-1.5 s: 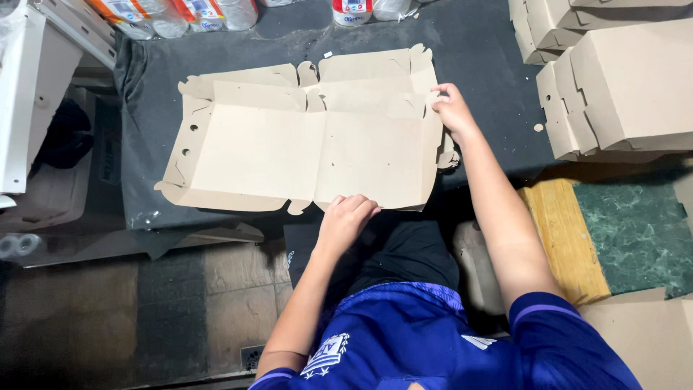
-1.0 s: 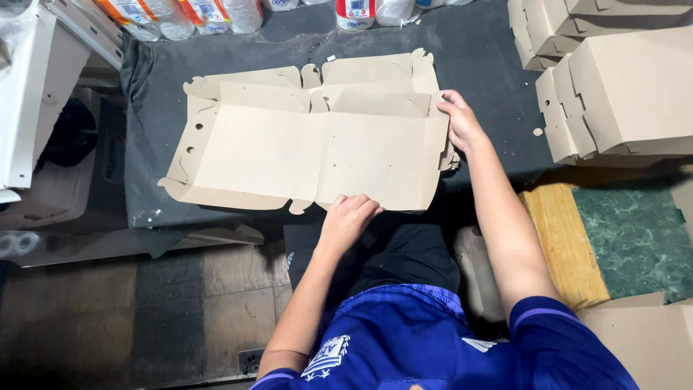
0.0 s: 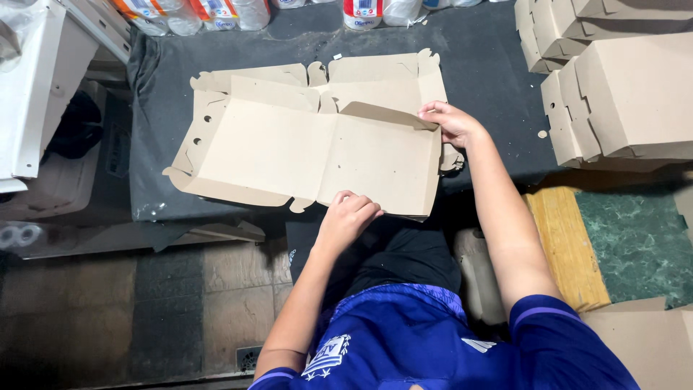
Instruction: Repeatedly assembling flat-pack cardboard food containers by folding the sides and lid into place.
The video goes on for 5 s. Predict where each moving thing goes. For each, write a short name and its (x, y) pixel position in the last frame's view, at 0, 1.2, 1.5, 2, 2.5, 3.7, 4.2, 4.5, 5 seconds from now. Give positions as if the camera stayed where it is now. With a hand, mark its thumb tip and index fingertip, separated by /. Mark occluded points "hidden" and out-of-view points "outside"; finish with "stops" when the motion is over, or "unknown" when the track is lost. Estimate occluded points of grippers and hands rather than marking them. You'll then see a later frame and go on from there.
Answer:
brown cardboard food box: (327, 158) (348, 139) (357, 143) (358, 138) (364, 133) (358, 140) (356, 136) (350, 137) (351, 138)
left hand: (380, 211)/(376, 210) (384, 170)/(402, 157) (391, 186)/(409, 169) (324, 208)/(317, 193) (309, 198)/(305, 186) (343, 182)/(341, 176) (321, 193)/(318, 191) (318, 184)/(269, 167) (342, 169)/(320, 151)
right hand: (421, 115)/(421, 112) (381, 178)/(383, 180) (374, 181)/(373, 187) (366, 174)/(359, 176) (382, 158)/(371, 157) (369, 175)/(379, 166) (379, 168)/(366, 169) (372, 172)/(357, 174) (371, 203)/(366, 216)

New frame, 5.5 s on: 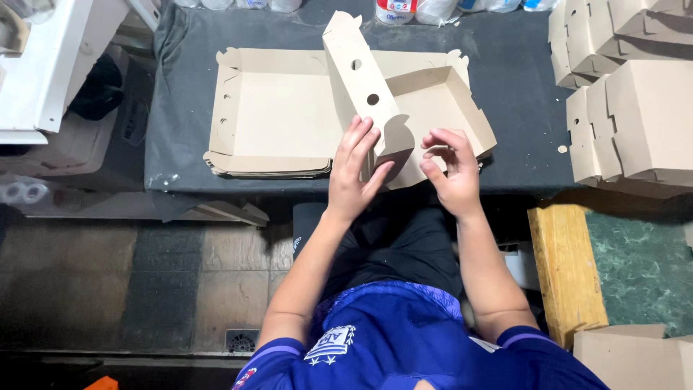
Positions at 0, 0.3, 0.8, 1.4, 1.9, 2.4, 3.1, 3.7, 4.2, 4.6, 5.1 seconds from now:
brown cardboard food box: (392, 117) (395, 115) (399, 114) (399, 115) (391, 120) (385, 126) (385, 128) (389, 130) (383, 133) (371, 137) (364, 141)
left hand: (395, 162)/(379, 131) (400, 163)/(383, 131) (405, 168)/(388, 136) (405, 175)/(388, 144) (398, 187)/(362, 171) (393, 218)/(361, 206) (392, 218)/(362, 204) (396, 216)/(365, 203) (375, 214)/(346, 199) (341, 221)/(315, 209) (297, 232)/(283, 222)
right hand: (419, 160)/(433, 128) (406, 160)/(410, 128) (412, 159)/(411, 141) (408, 157)/(404, 147) (419, 106)/(417, 90) (366, 57)/(361, 49) (366, 78)/(350, 53) (364, 88)/(360, 71) (379, 77)/(373, 64) (351, 103)/(348, 86) (337, 99)/(342, 85)

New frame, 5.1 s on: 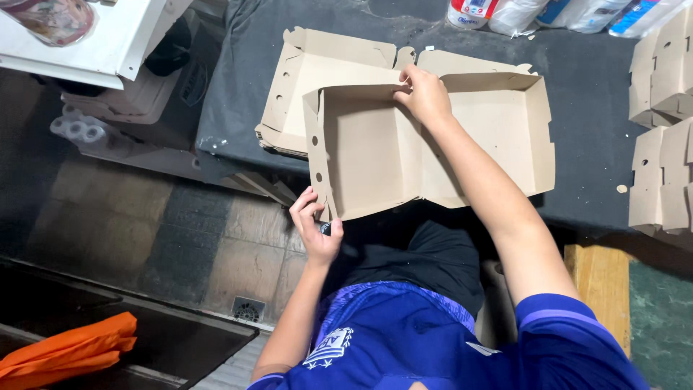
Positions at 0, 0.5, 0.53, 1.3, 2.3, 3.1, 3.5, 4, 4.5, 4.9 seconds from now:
brown cardboard food box: (417, 143) (422, 129) (423, 129) (444, 83) (450, 84) (453, 84) (462, 84) (467, 85) (452, 89) (455, 88)
left hand: (335, 219)/(323, 207) (315, 207)/(308, 195) (315, 205)/(307, 192) (343, 135)/(311, 109) (341, 144)/(331, 119) (336, 154)/(329, 120) (363, 163)/(344, 124) (374, 168)/(357, 131) (366, 163)/(344, 131) (364, 161)/(340, 129)
right hand: (396, 95)/(404, 83) (409, 65)/(403, 58) (411, 64)/(404, 56) (478, 19)/(461, 9) (467, 35)/(446, 31) (456, 36)/(456, 29) (455, 34)/(461, 25) (459, 27)/(462, 23) (508, 33)/(519, 21) (582, 47)/(605, 20)

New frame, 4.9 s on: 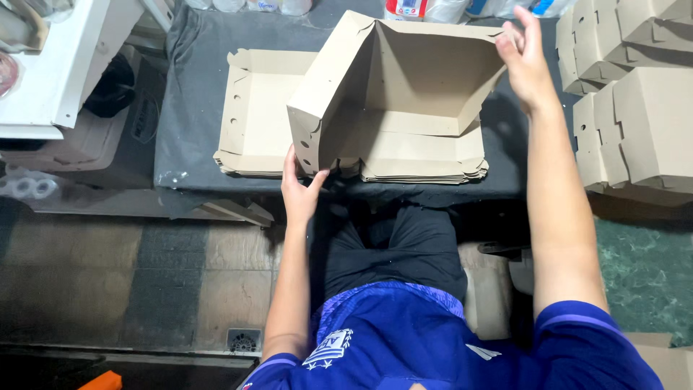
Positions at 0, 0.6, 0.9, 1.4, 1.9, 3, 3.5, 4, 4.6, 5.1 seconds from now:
brown cardboard food box: (395, 89) (389, 86) (400, 90) (394, 91) (388, 95) (417, 114) (490, 123) (692, 125) outside outside
left hand: (324, 172)/(295, 144) (340, 157)/(308, 132) (361, 153)/(338, 129) (377, 157)/(360, 132) (388, 170)/(391, 150) (381, 159)/(363, 143) (428, 171)/(418, 153) (489, 205)/(491, 168) (487, 219)/(492, 199) (455, 194)/(455, 184)
right hand: (499, 35)/(515, 9) (449, 115)/(482, 79) (411, 141)/(453, 100) (391, 140)/(439, 108) (394, 148)/(436, 117) (444, 190)/(453, 188) (473, 205)/(491, 199) (636, 199)/(647, 207) outside (599, 176)/(599, 182)

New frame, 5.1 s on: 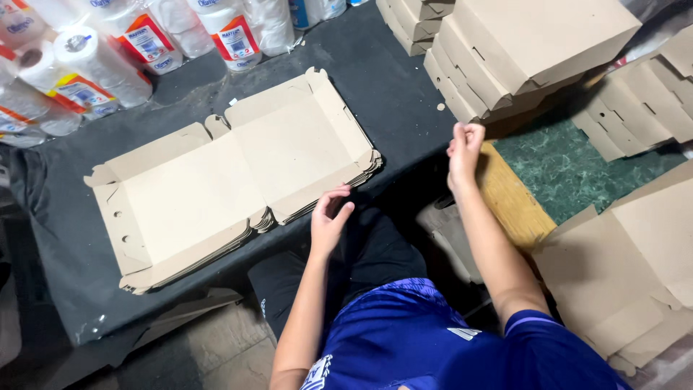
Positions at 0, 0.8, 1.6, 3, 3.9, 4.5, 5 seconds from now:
brown cardboard food box: (244, 168) (244, 168) (252, 192) (258, 203) (262, 209) (262, 209) (262, 199)
left hand: (354, 203)/(350, 194) (322, 189)/(320, 184) (304, 184)/(303, 183) (321, 223)/(323, 219) (324, 236)/(326, 234) (323, 234)/(323, 231) (316, 202)/(318, 197)
right hand: (459, 124)/(463, 128) (366, 156)/(363, 148) (380, 152)/(377, 156) (356, 112)/(355, 102) (338, 129)/(334, 127) (343, 117)/(339, 115) (359, 167)/(349, 162)

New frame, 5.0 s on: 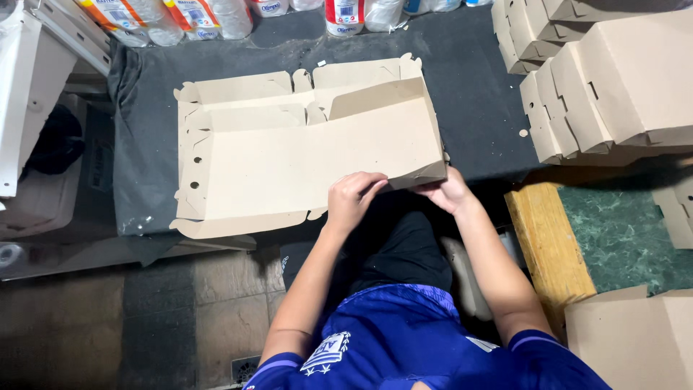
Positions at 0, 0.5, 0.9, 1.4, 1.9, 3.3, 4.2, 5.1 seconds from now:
brown cardboard food box: (314, 165) (332, 156) (323, 151) (316, 153) (313, 153) (325, 147) (325, 146) (330, 144)
left hand: (385, 182)/(388, 178) (398, 182)/(404, 171) (330, 206)/(321, 190) (278, 210)/(272, 211) (299, 190)/(295, 192) (289, 204)/(249, 192) (334, 190)/(324, 178) (340, 195)/(322, 178)
right hand: (427, 164)/(417, 157) (376, 201)/(377, 178) (379, 183)/(380, 169) (358, 176)/(357, 170) (347, 165)/(351, 158) (367, 178)/(359, 175) (367, 196)/(374, 173) (346, 191)/(341, 177)

